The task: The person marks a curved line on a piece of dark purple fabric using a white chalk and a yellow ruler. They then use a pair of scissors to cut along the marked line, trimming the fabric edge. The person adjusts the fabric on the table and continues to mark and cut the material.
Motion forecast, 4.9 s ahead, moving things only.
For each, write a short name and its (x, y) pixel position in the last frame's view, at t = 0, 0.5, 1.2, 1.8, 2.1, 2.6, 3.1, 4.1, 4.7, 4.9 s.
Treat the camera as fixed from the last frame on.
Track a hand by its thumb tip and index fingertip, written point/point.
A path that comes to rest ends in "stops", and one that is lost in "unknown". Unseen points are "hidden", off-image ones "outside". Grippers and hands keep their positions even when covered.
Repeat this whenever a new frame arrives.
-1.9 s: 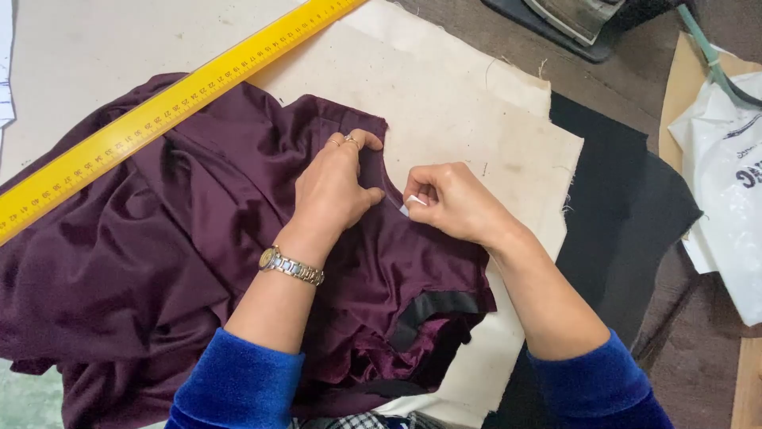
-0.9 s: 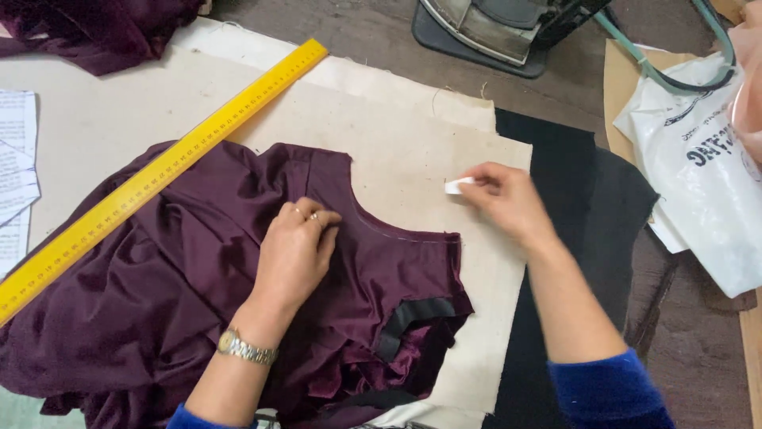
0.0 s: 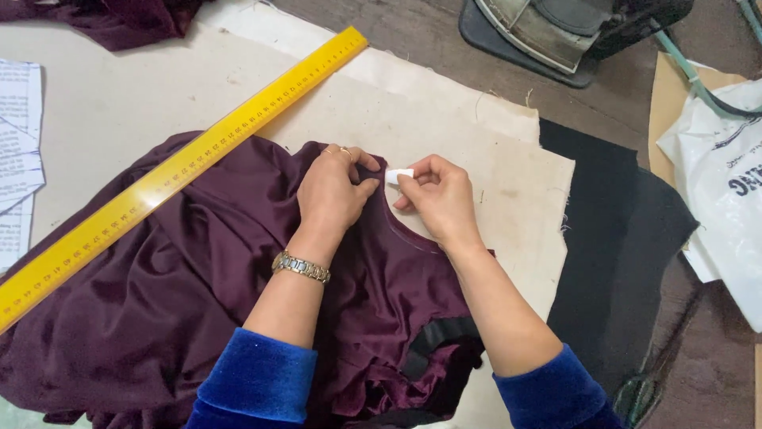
white tailor's chalk: (396, 176) (391, 185) (389, 188) (390, 202) (387, 199) (389, 187) (384, 195) (391, 218) (384, 204) (383, 203)
left hand: (374, 188)/(374, 173) (368, 193)/(374, 180) (368, 197)/(373, 180) (367, 199)/(374, 178) (368, 201)/(374, 179) (366, 201)/(373, 177) (367, 201)/(372, 177) (366, 199)/(372, 176) (363, 202)/(371, 177) (365, 194)/(371, 176)
right hand: (396, 180)/(401, 177) (401, 189)/(397, 184) (398, 192)/(394, 188) (398, 204)/(392, 200) (397, 203)/(392, 199) (398, 192)/(394, 188) (393, 198)/(389, 195) (398, 217)/(394, 213) (392, 207)/(389, 203) (390, 205)/(387, 202)

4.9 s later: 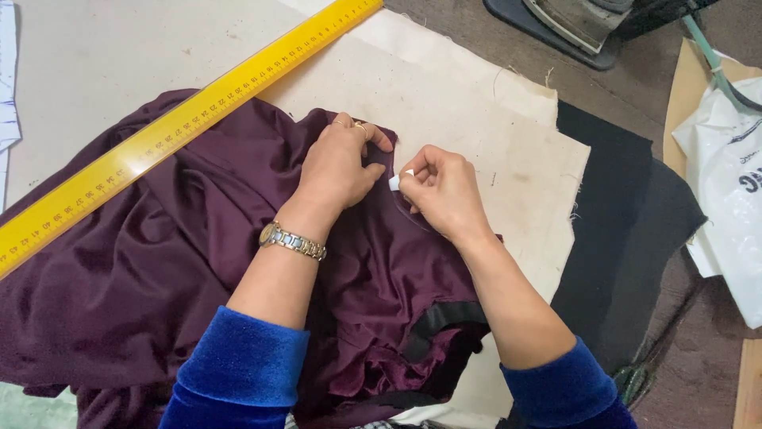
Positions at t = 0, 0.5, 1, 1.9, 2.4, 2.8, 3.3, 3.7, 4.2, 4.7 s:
white tailor's chalk: (396, 181) (401, 187) (396, 177) (398, 188) (470, 169) (509, 166) stops
left hand: (377, 170)/(385, 151) (379, 190)/(385, 151) (379, 189)/(385, 149) (381, 191)/(385, 147) (380, 179)/(386, 145) (328, 114)/(334, 103) (409, 253)/(414, 239) (419, 263)/(428, 227) (404, 212)/(411, 201) (400, 216)/(404, 200)
right hand: (405, 183)/(401, 180) (408, 186)/(406, 183) (405, 179)/(401, 177) (405, 186)/(404, 183) (476, 167)/(473, 160) (538, 173)/(545, 154) (515, 254)/(513, 254) (503, 250)/(507, 255) (488, 240)/(487, 231) (472, 238)/(472, 231)

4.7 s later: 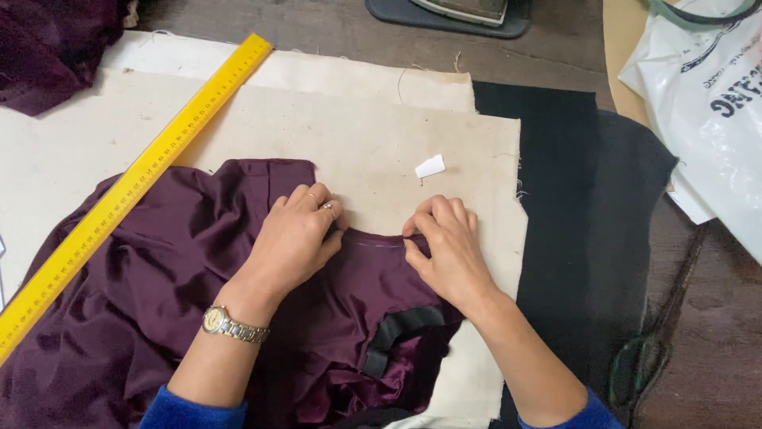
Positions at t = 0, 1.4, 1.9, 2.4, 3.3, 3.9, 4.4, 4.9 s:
dark purple satin garment: (223, 302) (224, 299) (225, 296) (234, 291) stops
green-handled scissors: (661, 328) (661, 328) (661, 328) (661, 328) (661, 328) (661, 337) (673, 366) (595, 304)
left hand: (334, 241)/(335, 224) (268, 176)/(255, 167) (288, 173)/(264, 138) (346, 277)/(346, 251) (358, 285)/(363, 247) (355, 288)/(361, 248) (355, 287)/(360, 250) (389, 295)/(381, 260)
right hand: (411, 245)/(409, 239) (323, 288)/(328, 240) (322, 287)/(329, 239) (359, 304)/(360, 271) (471, 281)/(469, 256) (628, 374)/(673, 340) (655, 404)/(689, 393) (580, 331)/(583, 314)

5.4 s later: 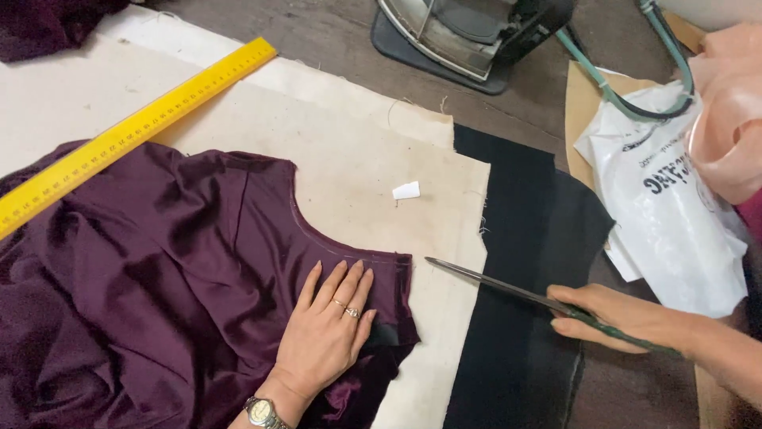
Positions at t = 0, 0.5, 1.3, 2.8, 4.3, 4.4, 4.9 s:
green-handled scissors: (550, 303) (533, 288) (523, 295) (505, 283) (515, 281) (515, 281) (512, 289)
left hand: (374, 313)/(372, 271) (369, 306)/(371, 271) (380, 313)/(393, 276) (379, 317)/(392, 279) (377, 317)/(386, 279) (377, 315)/(386, 280) (377, 314)/(372, 291)
right hand: (548, 324)/(572, 326) (535, 305)/(548, 310) (533, 314)/(539, 325) (507, 308)/(522, 301) (510, 301)/(535, 293) (510, 302)/(534, 294) (506, 309)/(533, 304)

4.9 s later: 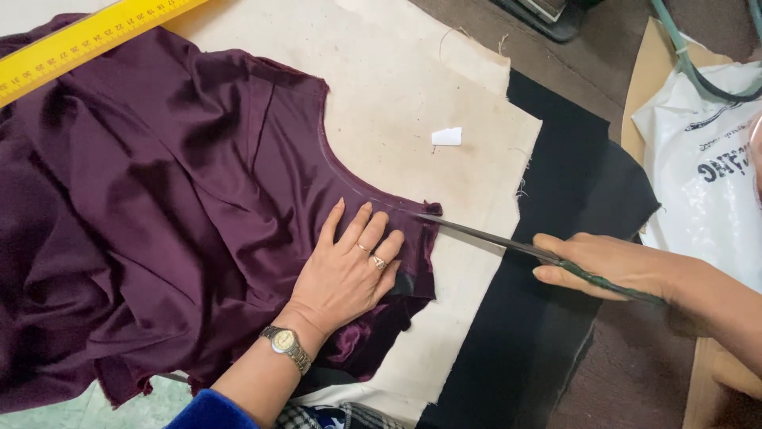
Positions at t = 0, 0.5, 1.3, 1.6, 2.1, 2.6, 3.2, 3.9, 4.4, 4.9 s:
green-handled scissors: (545, 256) (524, 255) (512, 260) (501, 258) (495, 259) (492, 265) (465, 264) (443, 271) (429, 272) (421, 281)
left hand: (399, 262)/(397, 237) (396, 260)/(389, 240) (398, 260)/(385, 237) (381, 254)/(371, 225) (318, 213)/(333, 193) (314, 209)/(333, 190) (313, 208)/(331, 188) (312, 208)/(323, 188) (312, 207)/(315, 190) (313, 204)/(316, 189)
right hand: (534, 276)/(562, 276) (509, 271)/(526, 275) (497, 277)/(519, 281) (484, 265)/(497, 277) (483, 265)/(494, 278) (482, 270)/(491, 284) (449, 268)/(475, 287) (429, 272)/(453, 300) (409, 271)/(435, 301) (401, 282)/(422, 312)

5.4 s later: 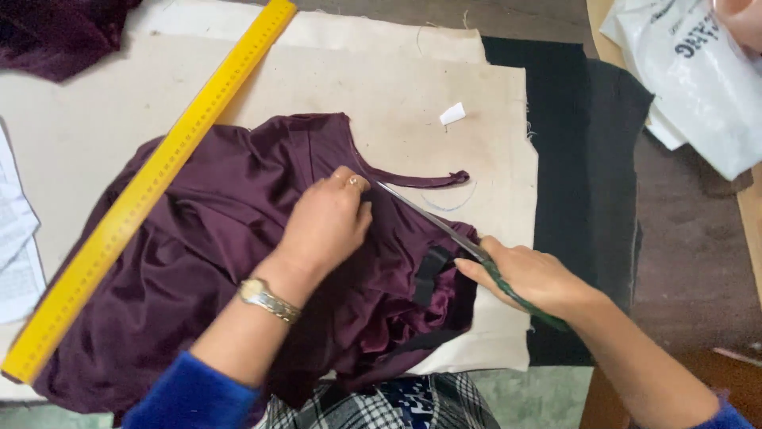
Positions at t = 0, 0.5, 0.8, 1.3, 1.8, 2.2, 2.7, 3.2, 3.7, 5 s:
green-handled scissors: (475, 250) (439, 254) (430, 256) (418, 257) (394, 252) (386, 252) (375, 248) (427, 235) (566, 224) (557, 161)
thin purple fabric strip: (423, 182) (423, 182) (423, 182) (423, 182) (423, 182) (423, 182) (423, 182) (423, 185) (412, 182) outside
left hand: (365, 207)/(364, 191) (323, 171)/(341, 153) (321, 169)/(343, 150) (331, 167)/(339, 143) (333, 168)/(335, 137) (336, 167)/(337, 136) (336, 166)/(338, 136) (337, 166)/(338, 136) (401, 188)/(413, 166) (266, 291)/(258, 247)
right hand: (460, 254)/(489, 273) (421, 255)/(448, 278) (413, 260)/(438, 278) (402, 261)/(424, 286) (375, 253)/(407, 269) (367, 249)/(395, 269) (358, 242)/(380, 271) (406, 240)/(409, 272) (539, 236)/(567, 241) (486, 224)/(489, 203)

